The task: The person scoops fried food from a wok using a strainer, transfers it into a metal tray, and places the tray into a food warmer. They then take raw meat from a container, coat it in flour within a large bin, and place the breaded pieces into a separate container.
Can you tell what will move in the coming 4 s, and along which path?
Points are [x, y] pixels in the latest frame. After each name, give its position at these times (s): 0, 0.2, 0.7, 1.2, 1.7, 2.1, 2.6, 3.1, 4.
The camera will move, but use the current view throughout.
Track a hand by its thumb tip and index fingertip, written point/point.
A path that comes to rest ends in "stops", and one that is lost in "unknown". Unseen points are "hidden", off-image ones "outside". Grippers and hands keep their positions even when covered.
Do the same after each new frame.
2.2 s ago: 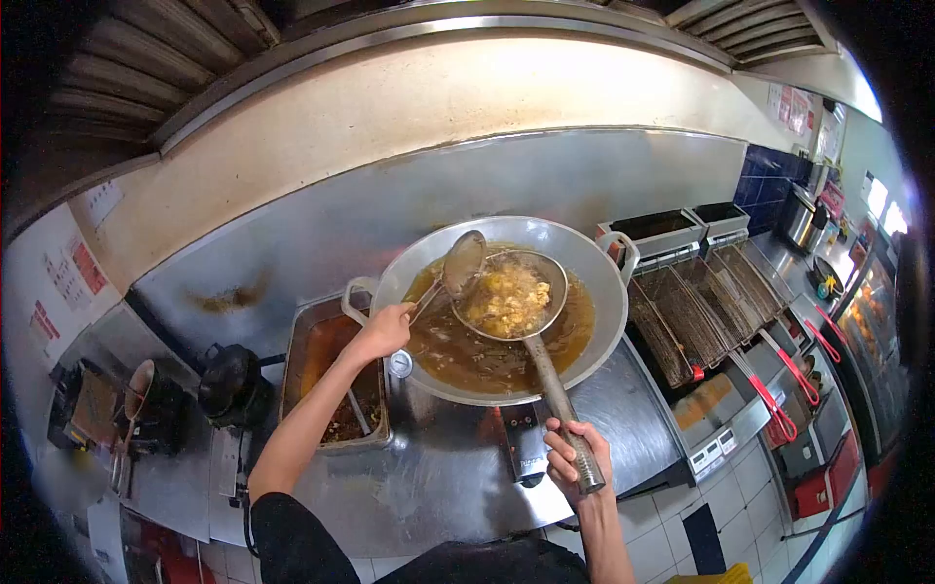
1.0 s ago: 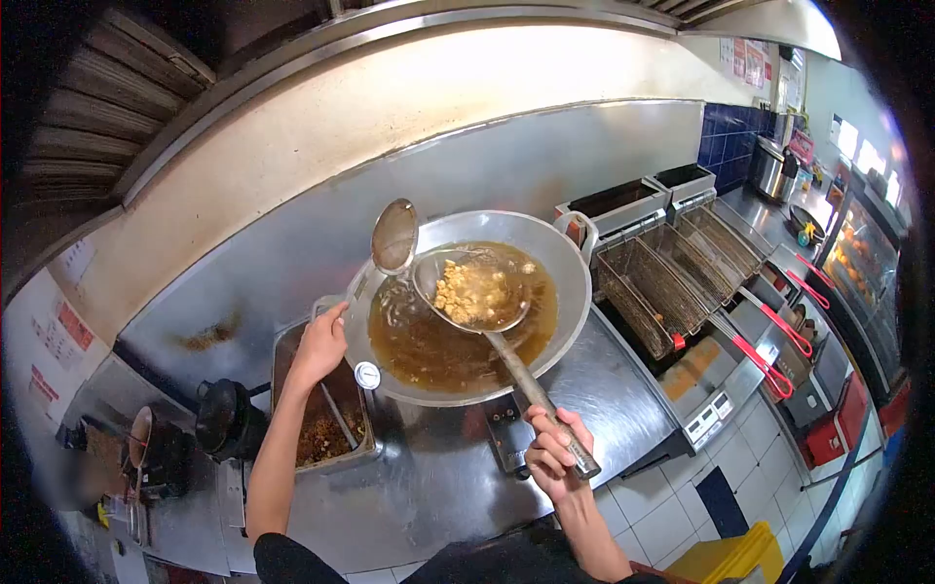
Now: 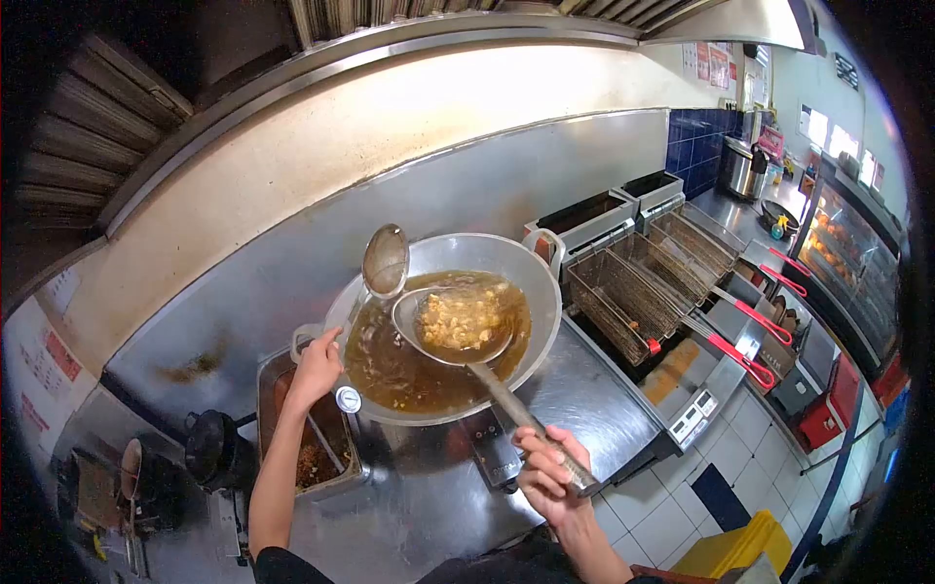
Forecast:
large long-handled metal strainer: [459, 336] [468, 327] [460, 321] [439, 331] [439, 323] [444, 331] [416, 341] [417, 330] [427, 345]
small fine-mesh skimmer: [383, 267] [386, 271] [362, 285] [337, 303] [339, 311] [333, 316] [330, 318] [316, 307] [364, 279]
left hand: [333, 344]/[339, 330] [338, 347]/[342, 333] [320, 359]/[325, 346] [299, 386]/[306, 373] [307, 404]/[311, 388] [309, 416]/[313, 400] [300, 412]/[306, 395] [285, 402]/[293, 386] [317, 366]/[324, 351]
right hand: [554, 425]/[540, 431] [546, 411]/[532, 418] [537, 419]/[524, 425] [508, 413]/[482, 425] [501, 442]/[479, 434] [512, 433]/[484, 434] [502, 452]/[485, 454] [514, 443]/[500, 447] [500, 497]/[490, 499]

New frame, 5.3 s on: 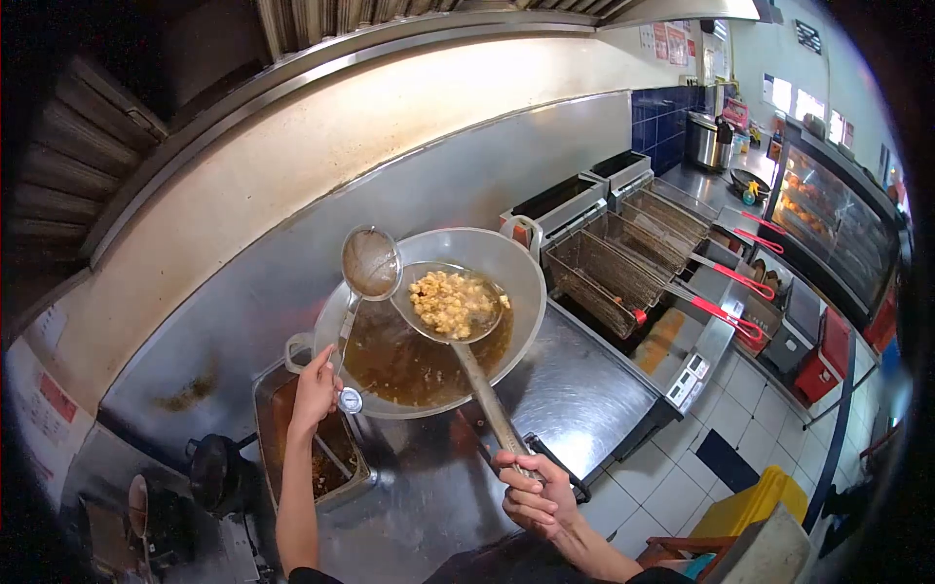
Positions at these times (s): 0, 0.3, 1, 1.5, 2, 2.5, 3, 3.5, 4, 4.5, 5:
large long-handled metal strainer: [450, 315] [450, 324] [455, 314] [440, 330] [446, 323] [460, 315] [464, 317] [462, 319] [446, 312] [430, 312] [439, 327]
small fine-mesh skimmer: [370, 270] [375, 265] [415, 259] [484, 286] [478, 299] [442, 290] [406, 275] [437, 266] [433, 266] [372, 284] [338, 304]
left hand: [330, 364]/[336, 348] [333, 361]/[340, 345] [356, 352]/[361, 332] [405, 353]/[427, 323] [401, 345]/[430, 321] [372, 353]/[381, 331] [371, 315]/[375, 303] [392, 305]/[399, 293] [369, 322]/[381, 304] [311, 354]/[319, 334] [293, 367]/[298, 350]
right hand: [526, 456]/[517, 460] [540, 461]/[534, 466] [530, 451]/[522, 457] [517, 467]/[509, 476] [531, 461]/[524, 467] [501, 454]/[497, 464] [506, 444]/[509, 465] [510, 442]/[494, 443] [488, 443]/[476, 446] [478, 449]/[473, 452] [492, 479]/[483, 480]

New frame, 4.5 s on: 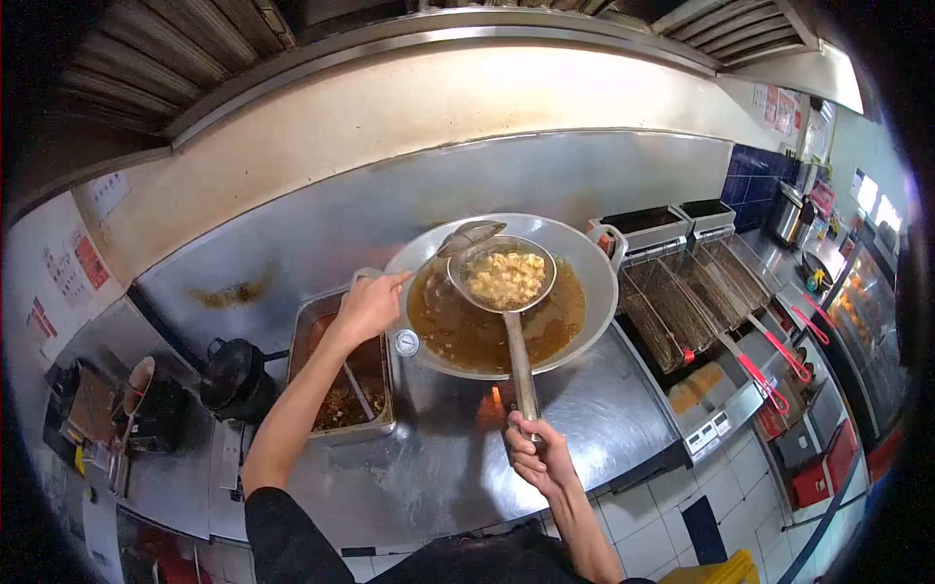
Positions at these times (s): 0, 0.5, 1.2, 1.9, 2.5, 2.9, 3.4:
small fine-mesh skimmer: [466, 241] [429, 250] [484, 255] [424, 256] [410, 240] [306, 312] [330, 383]
left hand: [393, 285]/[406, 269] [366, 293]/[375, 279] [435, 274]/[446, 260] [374, 291]/[380, 278] [345, 311]/[352, 302] [288, 422]/[289, 404] [322, 451]/[328, 441]
right hand: [527, 420]/[522, 421] [535, 450]/[527, 448] [518, 395]/[514, 401] [530, 406]/[524, 404] [528, 394]/[506, 398] [548, 403]/[511, 406] [535, 467]/[536, 472]

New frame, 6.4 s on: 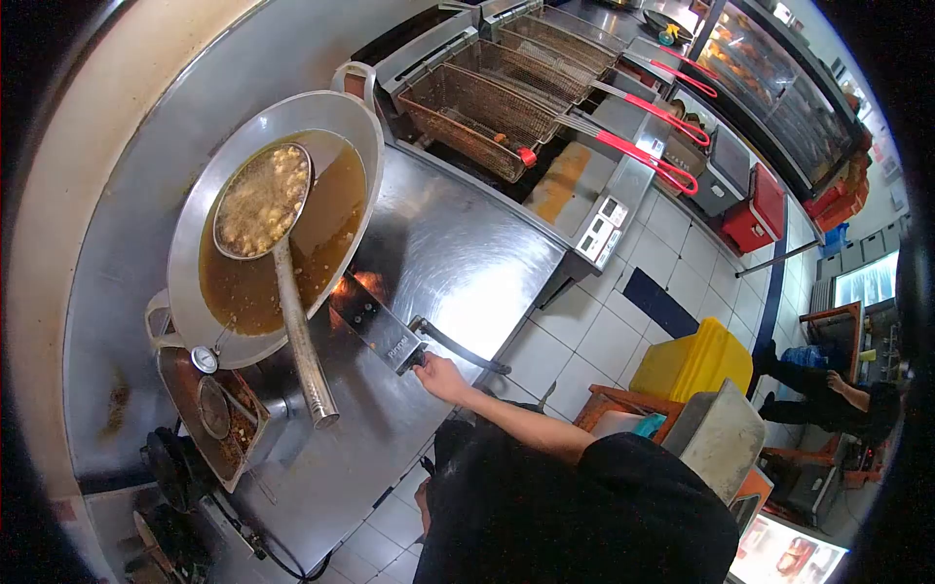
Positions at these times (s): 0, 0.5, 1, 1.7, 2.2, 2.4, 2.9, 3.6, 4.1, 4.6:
sliding glass warmer door: [804, 124] [804, 124] [804, 124] [804, 124] [804, 124] [804, 124] [804, 124] [813, 117] [765, 62] [765, 62]
right hand: [415, 368]/[425, 368] [416, 367]/[427, 370] [475, 416]/[489, 419] [622, 341]/[617, 341] [730, 265]/[726, 265] [749, 242]/[744, 243] [808, 169]/[806, 169] [813, 134]/[821, 136] [810, 134]/[807, 133] [815, 98]/[810, 95]

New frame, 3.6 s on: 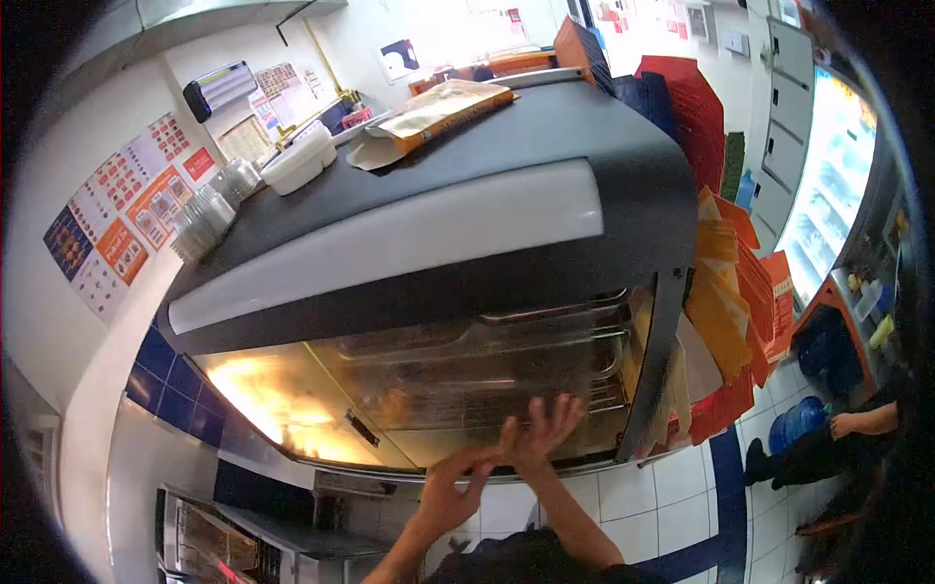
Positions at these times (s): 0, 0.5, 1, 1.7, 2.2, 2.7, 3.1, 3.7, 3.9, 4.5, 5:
sliding glass warmer door: [475, 383] [301, 397] stops
steel tray of golden fried pieces: hidden [532, 310] [532, 310] [532, 310] [528, 308] [542, 315] [545, 318] [551, 417] [550, 423] [552, 424] [548, 432]
steel tray of dark fried pieces: hidden [386, 339] [386, 339] [376, 348] [357, 356] [368, 352] [382, 345] stops
left hand: [486, 466]/[496, 451] [467, 447]/[471, 429] [392, 430]/[391, 414] [337, 484]/[344, 474] [351, 430]/[373, 395] [366, 350]/[383, 356] [388, 355]/[400, 359] [424, 417]/[447, 412] [456, 431]/[464, 428] [355, 369]/[376, 360] [358, 349]/[373, 342]
right hand: [517, 419]/[543, 399] [494, 458]/[488, 458] [412, 349]/[409, 342] [393, 351]/[397, 352] [524, 319]/[529, 311] [551, 329]/[556, 335] [548, 339]/[555, 346] [562, 529]/[598, 493] [560, 532]/[591, 502] [552, 536]/[580, 507] [566, 534]/[588, 503]

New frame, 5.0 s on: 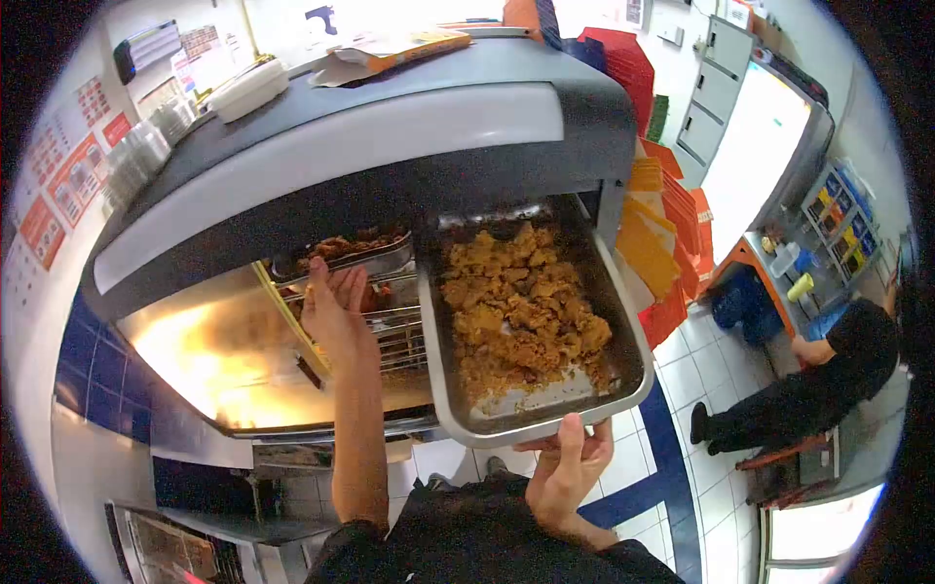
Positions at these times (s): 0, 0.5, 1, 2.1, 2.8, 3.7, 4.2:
steel tray of golden fried pieces: [529, 321] [524, 265] [502, 223] [503, 215] [539, 329] outside outside
left hand: [316, 264]/[326, 262] [318, 264]/[335, 280] [327, 266]/[339, 283] [338, 269]/[343, 279] [483, 389]/[476, 379] outside unknown
right hand: [573, 416]/[579, 388] [568, 309]/[583, 296] [519, 224]/[520, 231] [512, 194]/[515, 197] [587, 420]/[604, 385] outside outside

